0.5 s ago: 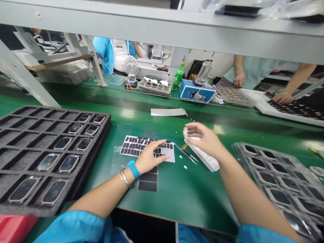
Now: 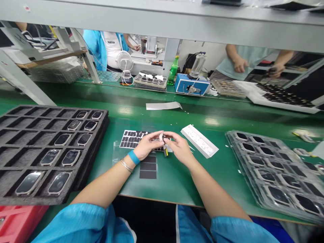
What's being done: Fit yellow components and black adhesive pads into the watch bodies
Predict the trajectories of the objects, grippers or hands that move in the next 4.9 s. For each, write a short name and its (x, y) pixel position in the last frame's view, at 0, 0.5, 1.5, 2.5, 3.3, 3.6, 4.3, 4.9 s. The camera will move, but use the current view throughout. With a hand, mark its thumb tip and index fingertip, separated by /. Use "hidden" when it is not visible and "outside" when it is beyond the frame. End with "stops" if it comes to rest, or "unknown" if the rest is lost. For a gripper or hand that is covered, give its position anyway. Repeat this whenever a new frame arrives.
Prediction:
silver watch body with yellow battery: (163, 139) (162, 140) (162, 143) (160, 139) (159, 139) (160, 141) (165, 149) (162, 149)
left hand: (165, 144)/(164, 132) (164, 145)/(163, 133) (167, 149)/(164, 139) (165, 147)/(160, 134) (160, 142)/(160, 132) (161, 142)/(161, 133) (165, 148)/(169, 142) (166, 146)/(166, 143)
right hand: (165, 139)/(162, 135) (169, 138)/(167, 137) (167, 140)/(165, 143) (165, 142)/(162, 146) (165, 145)/(163, 133) (168, 144)/(166, 143) (170, 140)/(169, 140) (163, 140)/(162, 140)

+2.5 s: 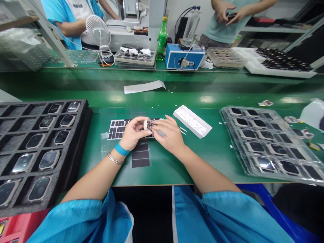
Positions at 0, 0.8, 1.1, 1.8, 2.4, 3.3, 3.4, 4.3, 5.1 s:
silver watch body with yellow battery: (148, 126) (147, 126) (148, 127) (154, 135) (151, 135) (144, 128) (144, 128) (147, 133) (149, 133)
left hand: (153, 134)/(147, 120) (147, 129)/(147, 118) (148, 129)/(149, 119) (153, 135)/(158, 127) (156, 132)/(156, 128) (147, 124)/(146, 121) (147, 124)/(147, 121) (153, 130)/(153, 127) (154, 136)/(155, 127)
right hand: (154, 128)/(151, 132) (154, 132)/(152, 118) (156, 130)/(156, 129) (158, 126)/(157, 125) (152, 126)/(151, 126) (155, 129)/(156, 131) (156, 126)/(157, 128) (151, 135)/(153, 132) (154, 126)/(154, 126)

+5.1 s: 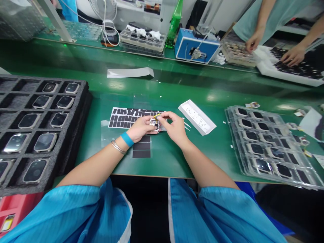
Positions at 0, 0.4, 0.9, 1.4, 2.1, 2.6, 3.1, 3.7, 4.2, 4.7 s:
silver watch body with yellow battery: (154, 124) (153, 125) (153, 120) (153, 119) (88, 68) (17, 88) (21, 87) (26, 85) stops
left hand: (158, 128)/(160, 119) (154, 122)/(158, 119) (156, 120)/(158, 113) (159, 122)/(158, 113) (96, 75)/(80, 58) (28, 84)/(4, 82) (55, 60)/(48, 59) (150, 113)/(154, 112) stops
right hand: (159, 117)/(158, 118) (156, 120)/(153, 120) (153, 123)/(154, 112) (152, 124)/(153, 111) (162, 114)/(163, 109) (161, 115)/(160, 112) (162, 115)/(159, 112) stops

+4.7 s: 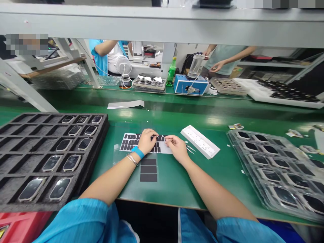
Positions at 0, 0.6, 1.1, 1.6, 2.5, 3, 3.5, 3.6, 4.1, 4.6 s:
silver watch body with yellow battery: (238, 126) (238, 126) (238, 126) (226, 125) (161, 142) stops
left hand: (154, 136)/(158, 136) (155, 136)/(159, 137) (156, 136)/(159, 137) (157, 137)/(162, 136) (164, 148)/(164, 135) stops
right hand: (167, 141)/(164, 139) (168, 140)/(165, 138) (213, 111)/(212, 112) (218, 113)/(226, 114) (167, 139)/(168, 135) (164, 145)/(162, 145) (164, 145)/(162, 145) (164, 145)/(162, 145) (164, 145)/(162, 146) (170, 143)/(169, 145)

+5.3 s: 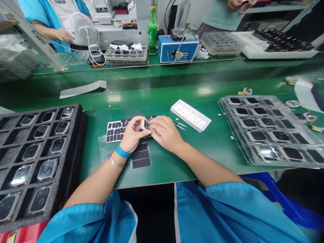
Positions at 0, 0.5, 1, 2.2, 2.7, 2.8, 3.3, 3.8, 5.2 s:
silver watch body with yellow battery: (145, 125) (146, 127) (148, 127) (152, 132) (150, 130) (148, 123) (150, 115) (151, 115) (157, 123)
left hand: (153, 133)/(144, 120) (149, 131)/(146, 119) (151, 133)/(147, 120) (153, 134)/(154, 125) (152, 124)/(153, 124) (150, 118)/(151, 117) (150, 110)/(150, 108) (150, 110)/(151, 109) (161, 119)/(161, 117)
right hand: (151, 128)/(148, 131) (171, 112)/(169, 112) (154, 125)/(153, 127) (152, 125)/(150, 119) (154, 118)/(151, 113) (158, 112)/(156, 110) (159, 118)/(158, 119) (160, 116)/(160, 118) (160, 114)/(161, 113)

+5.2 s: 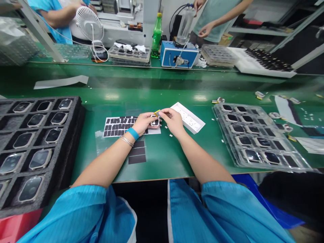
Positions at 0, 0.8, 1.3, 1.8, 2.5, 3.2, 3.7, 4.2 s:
silver watch body with yellow battery: (155, 122) (153, 118) (155, 119) (155, 119) (92, 129) (19, 122) (7, 122) (7, 126)
left hand: (159, 118)/(160, 116) (154, 115)/(156, 111) (157, 117)/(161, 116) (158, 121)/(160, 117) (92, 137)/(86, 123) (19, 125)/(6, 118) (9, 108)/(14, 114) unknown
right hand: (159, 113)/(159, 113) (155, 119)/(153, 120) (154, 123)/(153, 112) (153, 124)/(153, 113) (152, 120)/(154, 114) (155, 120)/(154, 117) (158, 119)/(154, 116) (201, 94)/(202, 92)

